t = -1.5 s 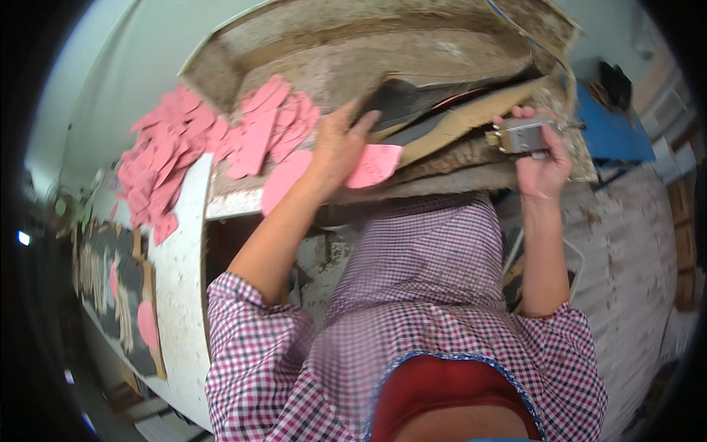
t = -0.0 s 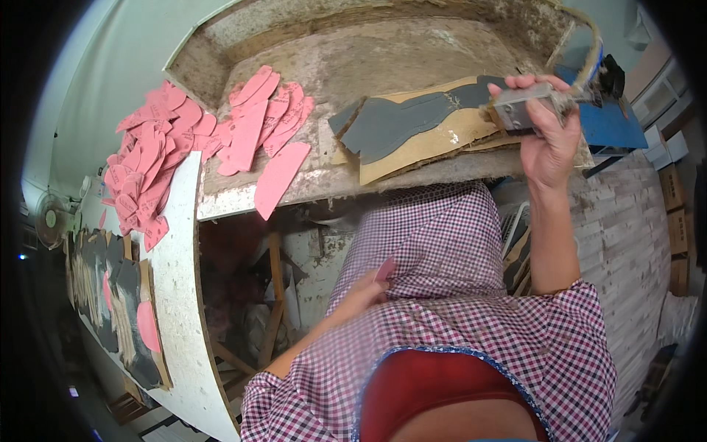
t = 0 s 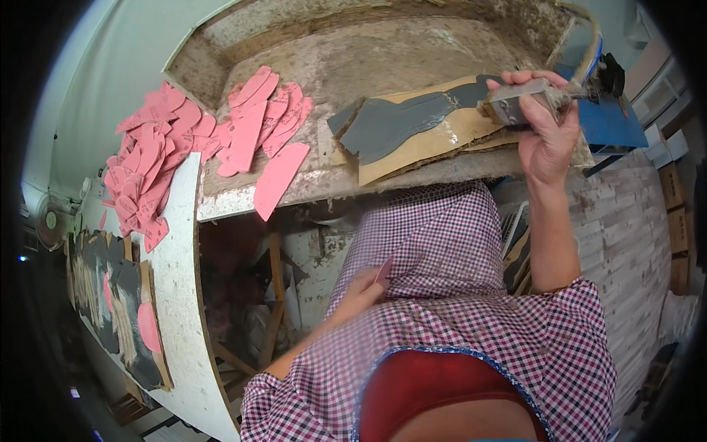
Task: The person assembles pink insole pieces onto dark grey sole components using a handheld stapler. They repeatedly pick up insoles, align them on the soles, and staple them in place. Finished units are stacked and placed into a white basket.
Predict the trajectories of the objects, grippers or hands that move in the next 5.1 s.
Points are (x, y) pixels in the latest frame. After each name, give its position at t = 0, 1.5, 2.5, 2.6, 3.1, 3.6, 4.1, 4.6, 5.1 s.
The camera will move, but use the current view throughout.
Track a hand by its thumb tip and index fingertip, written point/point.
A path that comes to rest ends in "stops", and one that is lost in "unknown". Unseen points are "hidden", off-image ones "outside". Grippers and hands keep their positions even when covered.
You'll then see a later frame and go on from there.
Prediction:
metal handheld gun tool with hose: (521, 104) (553, 104) (546, 90) (549, 92) (504, 39) (444, 52) (515, 81) (575, 98) (528, 124)
grey and tan shoe panel: (426, 122) (426, 122) (435, 107) (437, 106) (432, 109) (418, 117) (429, 116) (438, 86) (449, 117)
pink half-round insole piece: (384, 270) (452, 111) (460, 121) (461, 121) (461, 122) (449, 126) (461, 123) (465, 103) hidden
left hand: (383, 279)/(389, 272) (439, 105)/(417, 74) (371, 136)/(346, 125) (375, 130)/(356, 120) (378, 142)/(368, 115) (377, 144)/(368, 114) (377, 143)/(368, 114) (367, 104)/(366, 77) (367, 161)/(398, 144)
right hand: (529, 98)/(540, 75) (566, 93)/(567, 84) (538, 81)/(548, 67) (545, 77)/(555, 65) (488, 32)/(500, 25) (443, 42)/(456, 22) (507, 72)/(522, 54) (584, 90)/(592, 72) (535, 119)/(547, 88)

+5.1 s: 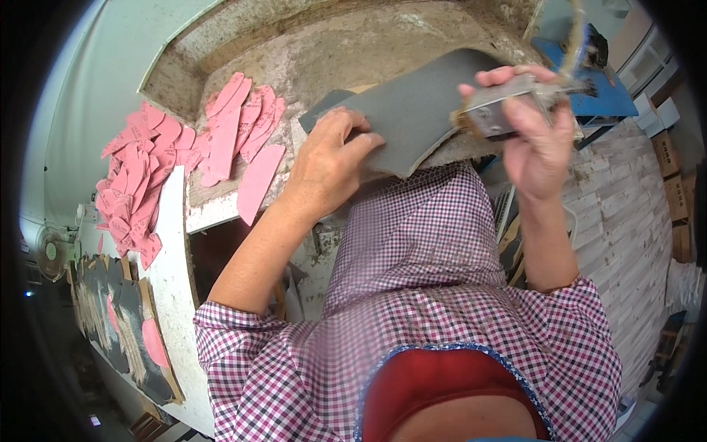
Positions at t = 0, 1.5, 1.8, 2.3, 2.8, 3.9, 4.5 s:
metal handheld gun tool with hose: (506, 108) (514, 97) (508, 105) (525, 91) (529, 101) (518, 106) (516, 105)
grey and tan shoe panel: (425, 108) (421, 95) (369, 67) (128, 294) (133, 331) stops
pink half-round insole piece: hidden hidden (388, 77) (142, 294) (145, 335) stops
left hand: (346, 161)/(375, 141) (351, 129)/(348, 109) (307, 106)/(298, 84) (144, 358)/(139, 357) (307, 334)/(313, 336) (288, 344)/(289, 344) (288, 345)/(287, 342)
right hand: (513, 103)/(524, 68) (541, 88)/(534, 72) (529, 92)/(513, 78) (544, 81)/(528, 70) (552, 91)/(535, 75) (546, 97)/(527, 79) (541, 92)/(524, 76)

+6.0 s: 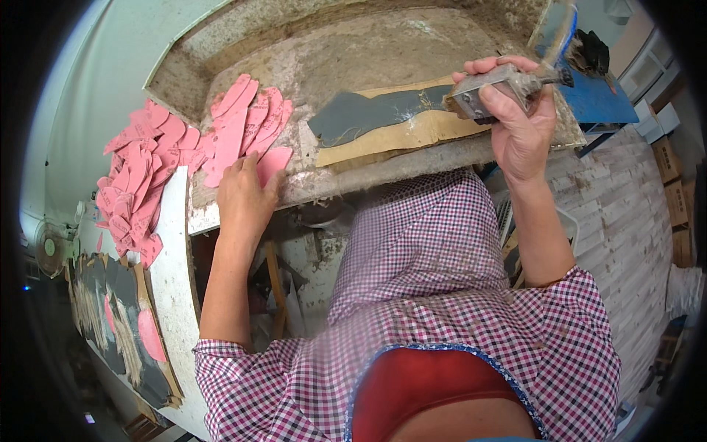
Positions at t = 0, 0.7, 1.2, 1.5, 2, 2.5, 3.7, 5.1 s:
metal handheld gun tool with hose: (492, 94) (503, 94) (523, 111) (522, 113) (519, 113) (519, 111) (523, 98) (489, 75)
pink half-round insole piece: (272, 165) (272, 157) (421, 111) (438, 124) (438, 126) (457, 124) (434, 124) (439, 126)
pink half-round insole piece: hidden hidden hidden hidden hidden (459, 106) (321, 150) (339, 160)
left hand: (274, 172)/(254, 152) (278, 178)/(252, 144) (405, 107)/(401, 93) (435, 120)/(425, 110) (426, 118)/(415, 101) (441, 115)/(428, 101) (349, 122)/(344, 116) (352, 128)/(353, 114)
right hand: (494, 89)/(510, 61) (514, 83)/(519, 65) (542, 100)/(533, 93) (540, 101)/(531, 93) (538, 102)/(530, 94) (539, 98)/(530, 92) (521, 90)/(531, 73) (481, 63)/(500, 49)

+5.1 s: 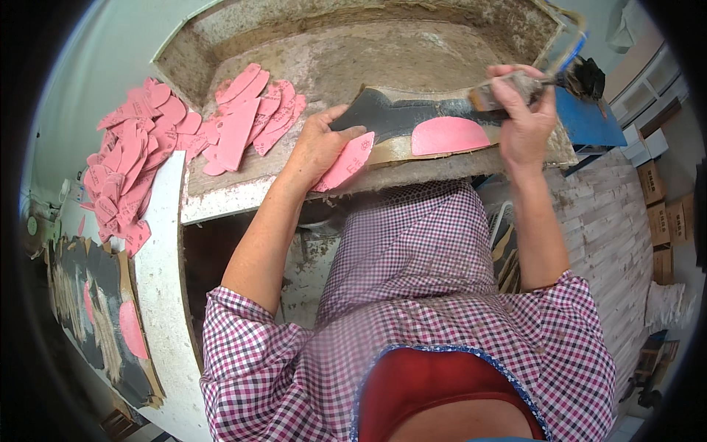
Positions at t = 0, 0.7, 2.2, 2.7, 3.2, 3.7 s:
metal handheld gun tool with hose: (505, 93) (594, 136) (508, 76) (530, 126) (513, 171) (527, 132)
grey and tan shoe panel: (420, 119) (433, 48) (431, 130) (427, 124) (117, 225) (120, 323)
pink half-round insole piece: (449, 136) (458, 71) hidden hidden (133, 226) hidden
pink half-round insole piece: (347, 161) (347, 114) (337, 191) (344, 188) (219, 270) (148, 326)
left hand: (364, 130)/(364, 116) (361, 76)/(366, 55) (360, 175)/(383, 164) (337, 157)/(355, 131) (113, 304)/(116, 305) (123, 306)/(114, 300)
right hand: (500, 81)/(517, 70) (584, 112)/(589, 96) (488, 65)/(498, 57) (554, 110)/(544, 99) (541, 120)/(528, 113) (541, 111)/(540, 108)

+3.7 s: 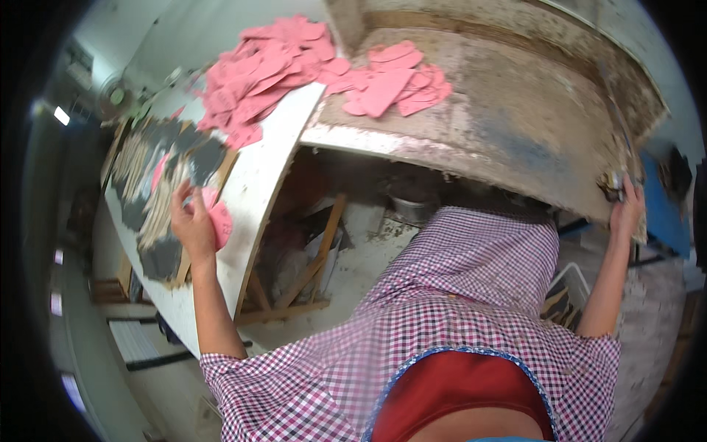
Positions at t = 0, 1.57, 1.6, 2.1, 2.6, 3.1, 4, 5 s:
metal handheld gun tool with hose: (615, 182) hidden hidden hidden (600, 129) stops
bundle of grey and tan shoe panels: hidden (543, 304) (541, 305) (535, 289) (586, 412) outside (550, 327) (547, 297)
left hand: (198, 191)/(190, 181) (440, 161)/(436, 151) (438, 159)/(433, 150) (464, 148)/(457, 143) (499, 152)/(492, 152) (515, 165)/(514, 167) (548, 324)/(581, 308) (569, 283)/(556, 266)
right hand: (627, 179)/(627, 176) (539, 312)/(543, 328) (537, 311)/(541, 327) (513, 298)/(518, 309) (596, 393)/(598, 388) (595, 426)/(596, 423) (566, 361)/(575, 348) (553, 312)/(549, 298)

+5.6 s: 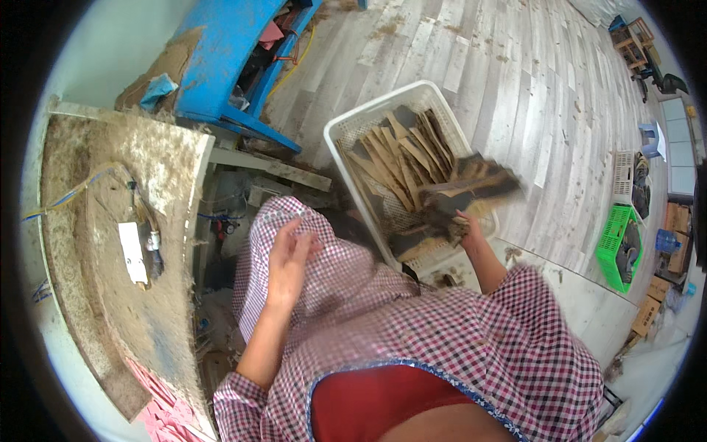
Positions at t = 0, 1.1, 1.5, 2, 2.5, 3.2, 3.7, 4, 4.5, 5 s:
bundle of grey and tan shoe panels: (470, 193) (121, 206) (90, 274) (74, 233) stops
bundle of grey and tan shoe panels: (437, 138) (437, 138) (437, 138) (478, 129) (459, 121) (480, 102) (410, 121) (402, 116) (435, 105) (604, 92)
left hand: (307, 234)/(300, 220) (95, 336)/(73, 253) (90, 278)/(80, 262) (71, 304)/(59, 290) (101, 205)/(93, 177) (267, 230)/(259, 197) (422, 171)/(402, 153) (390, 159)/(375, 142) (413, 182)/(410, 153) (332, 209)/(336, 189)
right hand: (467, 200)/(465, 200) (219, 332)/(180, 274) (403, 200)/(397, 188) (485, 184)/(493, 173) (474, 178)/(488, 149) (502, 151)/(498, 148) (426, 190)/(415, 177) (461, 157)/(463, 138) (421, 143)/(404, 147) (580, 105)/(573, 95)

